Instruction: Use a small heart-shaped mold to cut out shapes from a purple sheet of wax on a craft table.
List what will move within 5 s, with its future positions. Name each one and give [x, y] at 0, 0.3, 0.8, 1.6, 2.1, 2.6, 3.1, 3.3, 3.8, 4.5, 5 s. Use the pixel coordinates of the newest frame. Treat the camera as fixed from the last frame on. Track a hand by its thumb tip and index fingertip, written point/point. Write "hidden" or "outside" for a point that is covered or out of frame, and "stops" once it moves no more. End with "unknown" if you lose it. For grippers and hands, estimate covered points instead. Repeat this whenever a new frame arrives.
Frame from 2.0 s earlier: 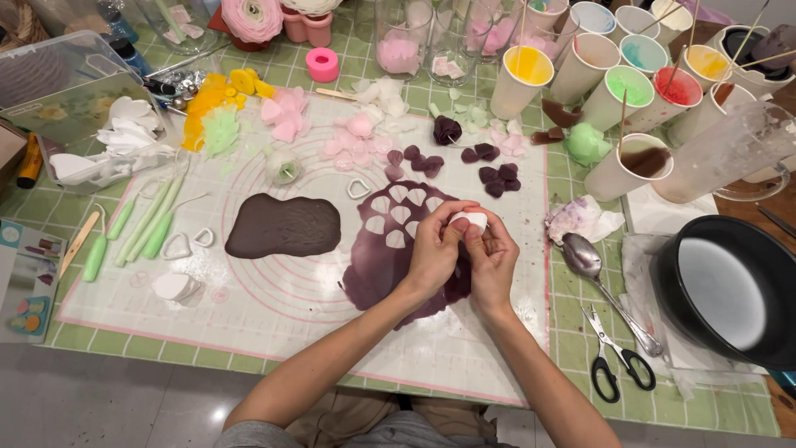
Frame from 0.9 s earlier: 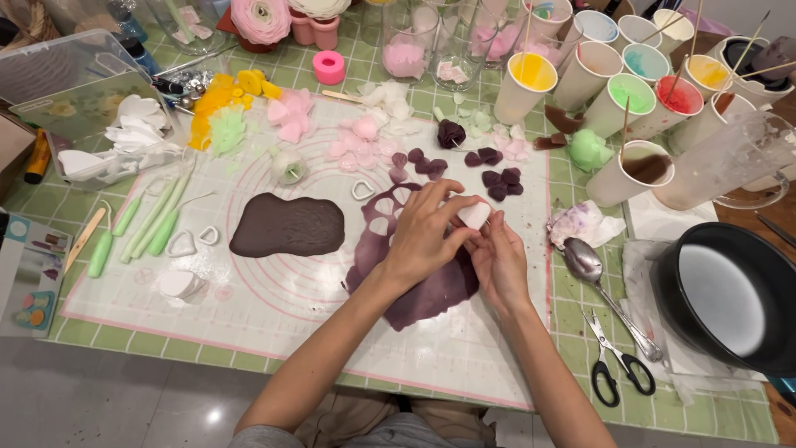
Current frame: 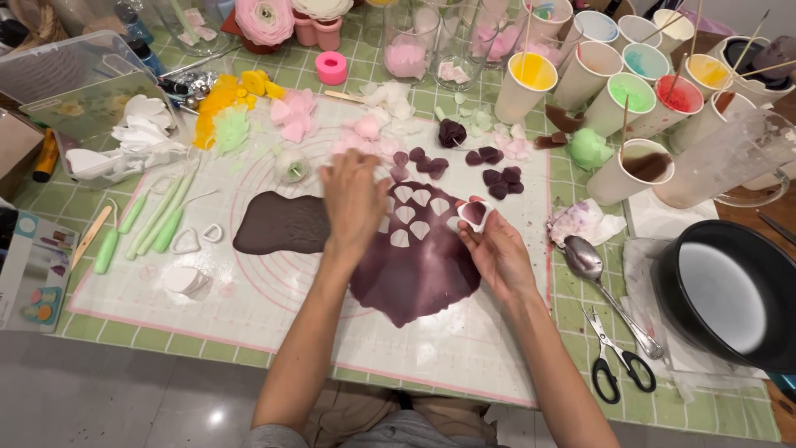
small white heart-shaped cutter: [365, 190] [365, 190] [365, 190] [365, 187] [384, 223] [373, 248] [377, 247] stops
white petal press, convex half: [385, 198] [358, 194] stops
white petal press, concave half: [474, 214] [478, 218] [524, 207] [522, 212] [502, 226] [422, 251] hidden hidden hidden hidden hidden
purple wax petal: [474, 213] [473, 216] [462, 177] [457, 171] stops
left hand: [390, 184]/[380, 170] [472, 214]/[474, 201] [457, 178]/[458, 174] [372, 195]/[365, 176] [380, 236]/[387, 212] [373, 257]/[380, 229] [379, 256]/[374, 236] [380, 254]/[377, 235] [381, 251]/[375, 237] [377, 246]/[376, 239] [382, 257]/[373, 237]
right hand: [497, 211]/[471, 208] [489, 216]/[473, 213] [549, 205]/[523, 201] [540, 206]/[516, 197] [517, 200]/[508, 206] [392, 262]/[392, 235] [388, 258]/[382, 234] [387, 258]/[384, 233] [386, 254]/[383, 230] [386, 253]/[389, 244] [392, 264]/[388, 235]

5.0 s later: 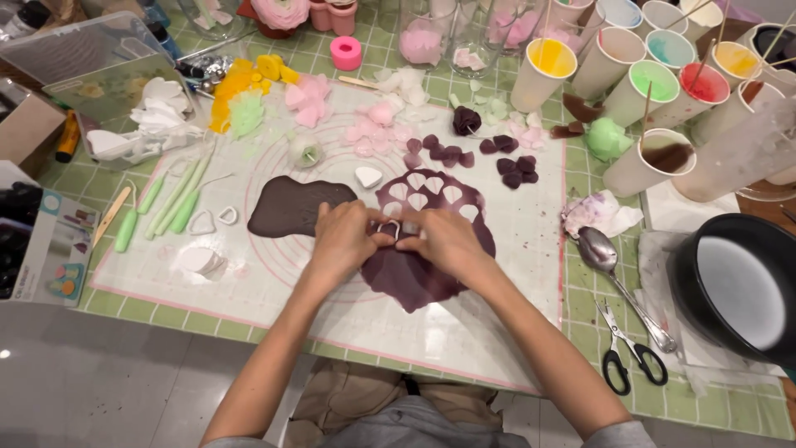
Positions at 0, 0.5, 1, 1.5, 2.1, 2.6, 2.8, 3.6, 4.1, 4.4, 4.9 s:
small white heart-shaped cutter: [389, 230] [389, 234] [428, 214] [454, 210] [457, 214] [371, 168] [366, 171] [374, 177] stops
white petal press, concave half: hidden [474, 244] [471, 242] [495, 240] [502, 242] [495, 244] [497, 245] [476, 219] stops
purple wax petal: hidden hidden [428, 214] [452, 211] [460, 215] [469, 226] [471, 229] [466, 215] [470, 219] stops
left hand: [391, 242]/[382, 222] [398, 242]/[388, 223] [422, 213]/[426, 197] [453, 210]/[453, 196] [457, 211]/[459, 207] [388, 167]/[383, 160] [366, 173]/[365, 157] [457, 213]/[456, 210] [471, 219]/[463, 216] [470, 219]/[458, 217] [404, 183]/[398, 159]
right hand: [401, 249]/[397, 220] [444, 246]/[445, 220] [435, 242]/[437, 204] [460, 231]/[461, 202] [463, 233]/[466, 201] [466, 232]/[467, 218] [467, 233]/[468, 219] [497, 209]/[466, 198] [492, 215]/[468, 200] [490, 217]/[473, 204] [496, 214]/[480, 206]

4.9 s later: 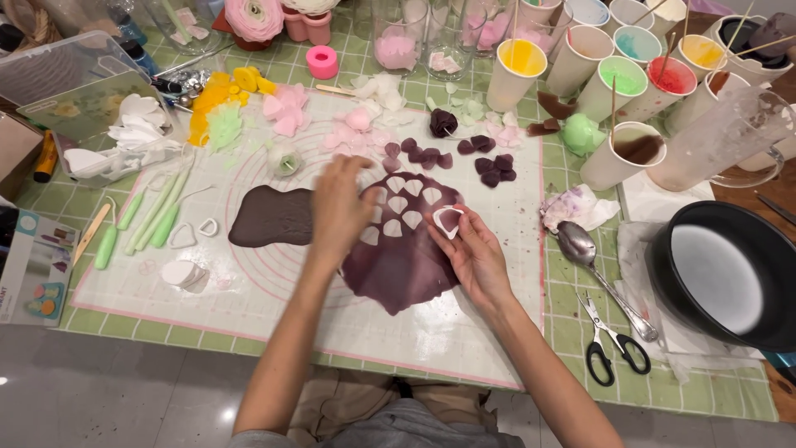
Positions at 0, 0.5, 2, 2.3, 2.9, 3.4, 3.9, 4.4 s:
small white heart-shaped cutter: [350, 183] [354, 183] [382, 168] stops
white petal press, convex half: [349, 187] [351, 187] [439, 228] [443, 229] [448, 232] [445, 223] [376, 192] [345, 186]
white petal press, concave half: [446, 223] [446, 225] [443, 235] [444, 236] [448, 240] [449, 228] [460, 230] [466, 230]
purple wax petal: [448, 221] [447, 223] hidden hidden hidden hidden [464, 225] [465, 225]
left hand: [377, 189]/[369, 165] [345, 192]/[352, 173] [428, 240]/[450, 216] [427, 241]/[453, 215] [449, 230]/[453, 214] [443, 216]/[440, 206] [370, 185]/[369, 180] [460, 229]/[457, 218]
right hand: [468, 215]/[452, 208] [466, 216]/[448, 210] [469, 211]/[440, 217] [450, 224]/[436, 213] [455, 229]/[447, 217] [466, 219]/[446, 203] [474, 224]/[453, 207] [482, 223]/[462, 219]

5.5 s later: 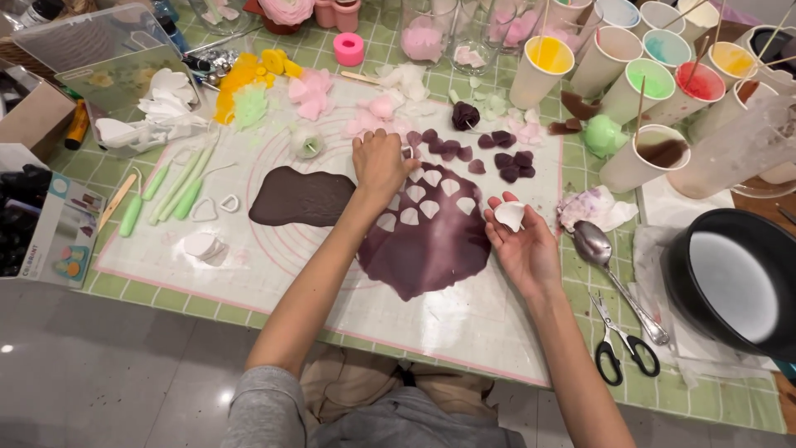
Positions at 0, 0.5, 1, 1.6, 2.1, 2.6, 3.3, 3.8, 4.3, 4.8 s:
small white heart-shaped cutter: [407, 154] [431, 213] [458, 221] [472, 221] [472, 219] [473, 216] [476, 217] stops
white petal press, concave half: [510, 215] [533, 239] [512, 232] [514, 233] hidden hidden [512, 223] [519, 231] stops
left hand: [417, 163]/[394, 152] [426, 229]/[439, 204] [444, 226]/[463, 213] [463, 225]/[482, 210] [467, 223]/[469, 209] [462, 221]/[466, 213] [466, 221]/[471, 212] [477, 229]/[471, 213] [479, 231]/[476, 209] [478, 214]/[481, 201]
right hand: [530, 207]/[505, 195] [534, 213]/[526, 219] [480, 236]/[482, 215] [482, 237]/[491, 216] [478, 231]/[479, 214] [474, 230]/[480, 219] [482, 237]/[483, 215] [490, 242]/[493, 212] [490, 246]/[494, 214] [487, 241]/[493, 202]

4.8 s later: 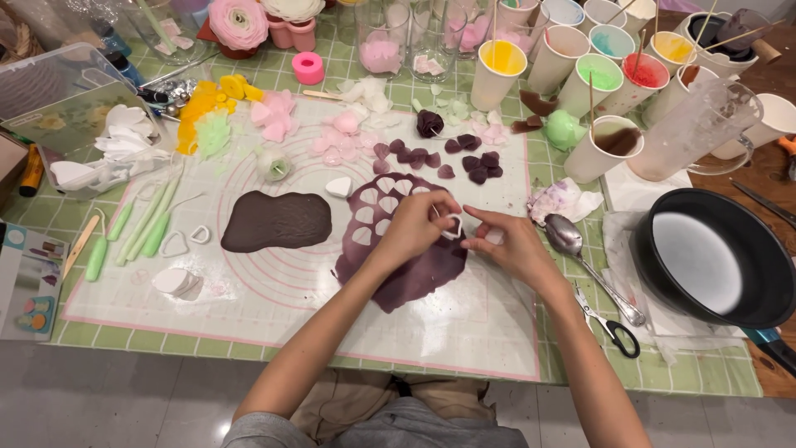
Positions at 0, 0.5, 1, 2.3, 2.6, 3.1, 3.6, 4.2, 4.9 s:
small white heart-shaped cutter: [453, 225] [446, 198] [429, 200] [337, 187] [337, 190] [337, 190] [337, 190] [339, 181] [323, 178]
white petal press, convex half: [338, 187] [338, 187] [338, 187] [338, 187] [338, 187] [338, 187] [338, 187] [338, 187] [435, 214]
white petal press, concave half: [494, 235] [494, 220] hidden [455, 230] [451, 228] [444, 220] stops
purple wax petal: [453, 227] [447, 199] [431, 200] [440, 204] [434, 199] [440, 219] [440, 222] [440, 223] hidden
left hand: [451, 224]/[453, 212] [447, 198]/[449, 188] [435, 200]/[436, 191] [323, 174]/[325, 159] [412, 182]/[409, 179] [437, 214]/[434, 212] [438, 214]/[431, 202] [341, 194]/[347, 159] [439, 232]/[442, 190]
right hand: [463, 250]/[464, 211] [453, 213]/[450, 187] [438, 214]/[433, 189] [447, 205]/[442, 215] [445, 204]/[437, 209] [457, 206]/[435, 206] [459, 208]/[436, 211] [457, 210]/[430, 209] [457, 208]/[431, 206]

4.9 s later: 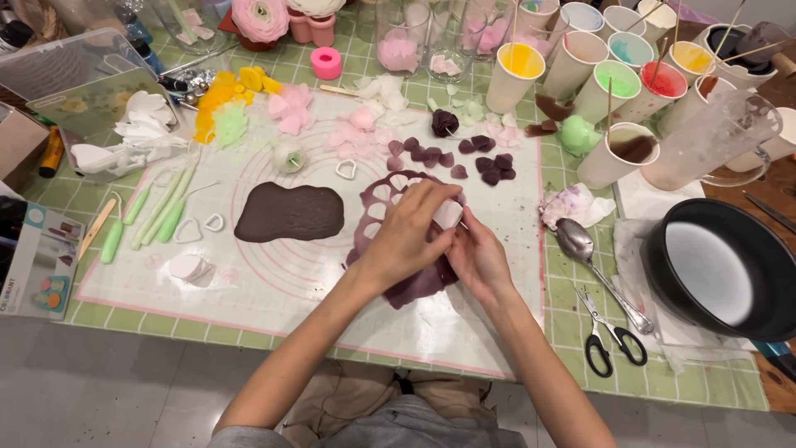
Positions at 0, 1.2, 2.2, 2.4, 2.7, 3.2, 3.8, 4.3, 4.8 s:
small white heart-shaped cutter: [346, 169] [346, 169] [346, 169] [346, 169] [346, 169] [346, 169] [346, 169] [363, 169] [378, 169]
white petal press, convex half: [448, 214] [457, 218] [451, 203] [445, 197] [350, 200] [349, 199] [349, 199] [349, 199] hidden
white petal press, concave half: [453, 220] [457, 225] [456, 209] [455, 208] [458, 207] [463, 212] [514, 198] [515, 208] [509, 211]
purple wax petal: hidden hidden hidden [455, 207] [459, 206] [457, 212] [461, 151] stops
left hand: [452, 233]/[457, 190] [458, 217]/[457, 207] [445, 193]/[433, 171] [437, 187]/[436, 184] [347, 191]/[342, 189] [448, 210]/[458, 196] [459, 153]/[457, 152] [358, 154]/[358, 147] [383, 183]/[379, 153]
right hand: [470, 209]/[443, 207] [464, 214]/[448, 208] [467, 198]/[445, 188] [467, 200]/[449, 202] [477, 202]/[456, 202] [472, 208]/[459, 207] [533, 197]/[512, 193] [536, 199]/[517, 189] [527, 194]/[508, 189]

